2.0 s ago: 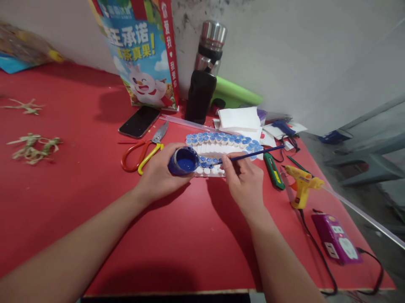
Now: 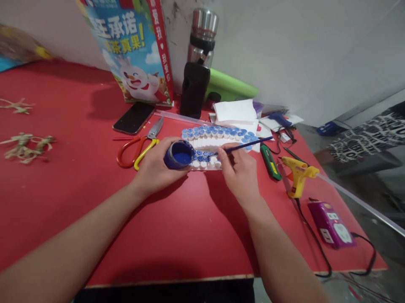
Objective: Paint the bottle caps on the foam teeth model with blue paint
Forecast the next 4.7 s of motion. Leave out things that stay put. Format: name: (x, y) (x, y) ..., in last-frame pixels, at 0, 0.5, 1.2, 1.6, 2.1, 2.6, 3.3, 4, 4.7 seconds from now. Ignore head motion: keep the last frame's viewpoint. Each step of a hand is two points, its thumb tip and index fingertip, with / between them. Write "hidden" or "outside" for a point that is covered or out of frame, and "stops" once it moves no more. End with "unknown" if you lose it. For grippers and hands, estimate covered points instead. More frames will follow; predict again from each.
small jar of blue paint: (180, 156) (180, 155) (179, 155) (179, 155) (178, 154) (169, 148) (179, 133) (177, 144) (194, 162)
thin blue paintbrush: (239, 147) (241, 146) (241, 146) (247, 145) (273, 142) (308, 145) (300, 144) (286, 146) (273, 149)
left hand: (191, 166)/(184, 146) (191, 166)/(184, 145) (191, 166)/(184, 146) (191, 166)/(184, 145) (191, 166)/(183, 145) (185, 157)/(173, 138) (199, 144)/(182, 126) (193, 155)/(180, 135) (200, 173)/(203, 150)
right hand: (219, 150)/(218, 153) (220, 150)/(219, 153) (218, 151)/(217, 156) (223, 149)/(222, 155) (240, 144)/(236, 150) (294, 135)/(277, 145) (303, 129)/(284, 144) (262, 135)/(260, 141) (232, 150)/(232, 156)

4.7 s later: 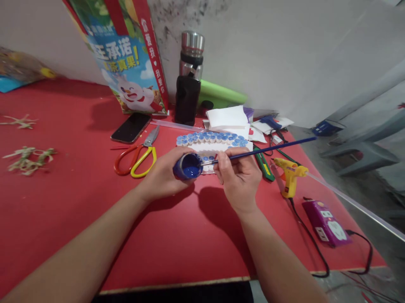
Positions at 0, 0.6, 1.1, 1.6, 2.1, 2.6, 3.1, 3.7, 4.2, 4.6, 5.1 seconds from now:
small jar of blue paint: (188, 167) (191, 169) (191, 169) (190, 168) (188, 165) (187, 164) (178, 153) stops
thin blue paintbrush: (257, 151) (240, 153) (240, 152) (249, 151) (252, 150) (257, 149) (244, 148) (236, 150) (237, 147) (234, 149) (238, 148)
left hand: (194, 177)/(196, 155) (194, 181)/(198, 159) (194, 180)/(198, 159) (195, 178)/(197, 159) (195, 175)/(194, 156) (196, 174)/(193, 155) (189, 163)/(181, 146) stops
right hand: (220, 154)/(221, 160) (207, 160)/(209, 166) (206, 160)/(208, 167) (215, 158)/(216, 163) (219, 156)/(221, 163) (224, 153)/(224, 159) (220, 152)/(220, 156) (216, 154)/(215, 157) stops

